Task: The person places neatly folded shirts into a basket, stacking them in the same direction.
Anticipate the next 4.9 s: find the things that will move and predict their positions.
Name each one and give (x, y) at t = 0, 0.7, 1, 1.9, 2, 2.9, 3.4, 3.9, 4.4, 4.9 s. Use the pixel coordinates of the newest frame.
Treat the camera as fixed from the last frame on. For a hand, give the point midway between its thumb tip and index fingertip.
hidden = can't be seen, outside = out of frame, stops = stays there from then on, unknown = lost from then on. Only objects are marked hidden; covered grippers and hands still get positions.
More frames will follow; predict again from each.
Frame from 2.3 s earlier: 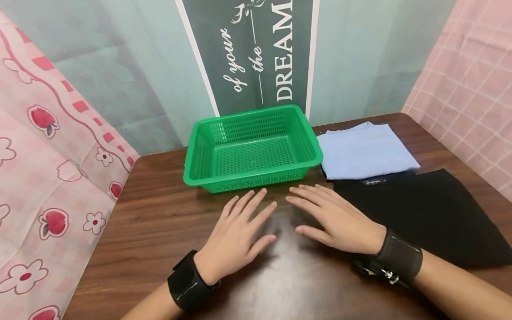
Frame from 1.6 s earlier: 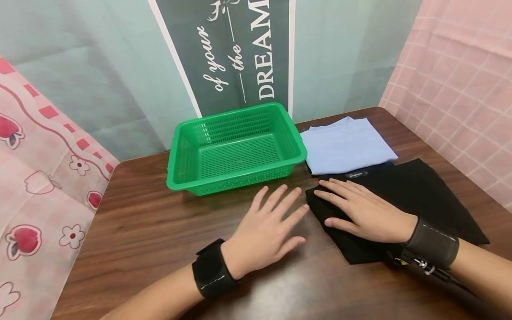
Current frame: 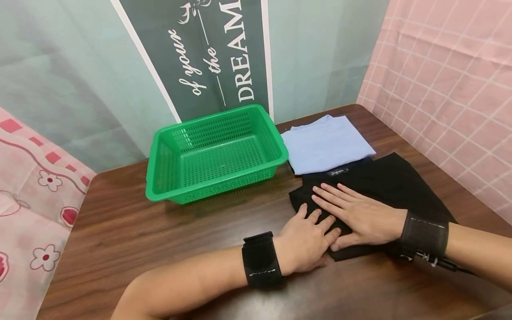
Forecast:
black folded shirt: (371, 205) (371, 205) (371, 205) (371, 205) (371, 205) (350, 215) (333, 217) (305, 222) (274, 228) (251, 231)
left hand: (342, 250) (342, 249) (356, 237) (359, 232) (360, 232) (354, 243) (333, 247) (296, 251) (262, 259) (237, 264)
right hand: (330, 225) (348, 210) (351, 209) (365, 188) (366, 188) (363, 193) (344, 199) (313, 208) (283, 213) (261, 216)

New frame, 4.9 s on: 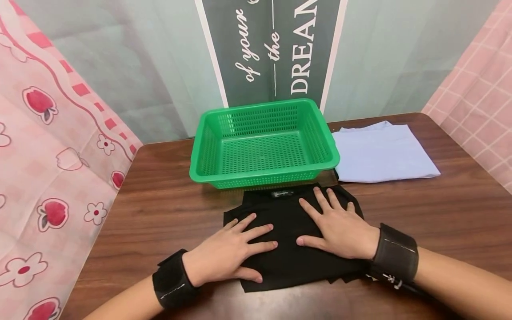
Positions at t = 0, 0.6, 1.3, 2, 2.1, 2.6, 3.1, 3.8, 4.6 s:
left hand: (275, 266) (268, 262) (274, 259) (277, 252) (292, 257) (370, 296) (362, 285) (368, 288) (359, 299)
right hand: (304, 220) (298, 220) (307, 219) (311, 219) (311, 217) (313, 216) (316, 221) (322, 214) (322, 214)

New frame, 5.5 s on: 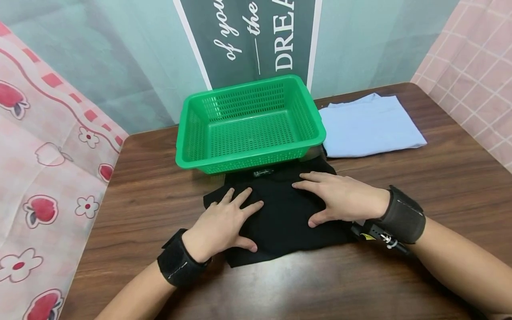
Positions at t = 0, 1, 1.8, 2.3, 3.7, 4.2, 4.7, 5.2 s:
black folded shirt: (277, 212) (278, 210) (282, 230) (283, 238) stops
left hand: (265, 227) (251, 190) (249, 207) (253, 206) (219, 216) (229, 215) (232, 211) (230, 205)
right hand: (305, 206) (308, 178) (314, 198) (304, 194) (351, 199) (330, 210) (321, 214) (321, 213)

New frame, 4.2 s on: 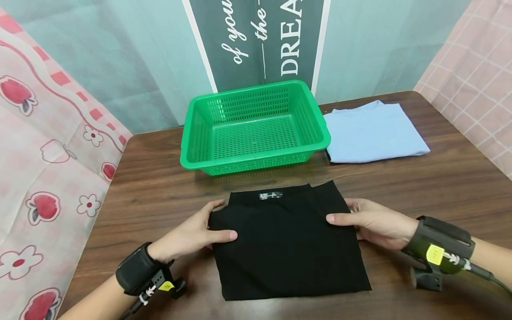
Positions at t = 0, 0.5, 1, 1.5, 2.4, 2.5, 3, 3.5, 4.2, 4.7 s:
black folded shirt: (286, 242) (287, 241) (287, 241) (288, 243) (285, 245) (286, 244) (286, 237) (283, 216) (287, 223) (281, 189)
left hand: (233, 216) (235, 213) (234, 207) (240, 210) (241, 217) (242, 217) (244, 212) (235, 187) (235, 196) (224, 164)
right hand: (334, 214) (325, 217) (325, 217) (325, 223) (324, 225) (321, 224) (321, 222) (327, 197) (332, 200) (329, 170)

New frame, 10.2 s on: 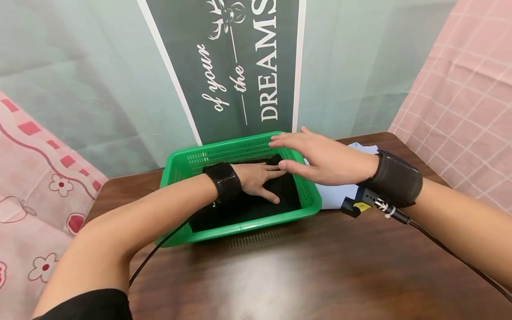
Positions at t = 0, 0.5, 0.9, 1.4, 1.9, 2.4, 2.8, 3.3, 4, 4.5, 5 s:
left hand: (288, 186) (290, 199) (277, 201) (231, 203) (228, 191) (221, 225) (206, 227) (233, 219) (367, 216) (368, 185) (358, 182)
right hand: (280, 157) (274, 159) (260, 165) (261, 172) (254, 166) (283, 187) (293, 212) (299, 193) (371, 171) (368, 171) (364, 169)

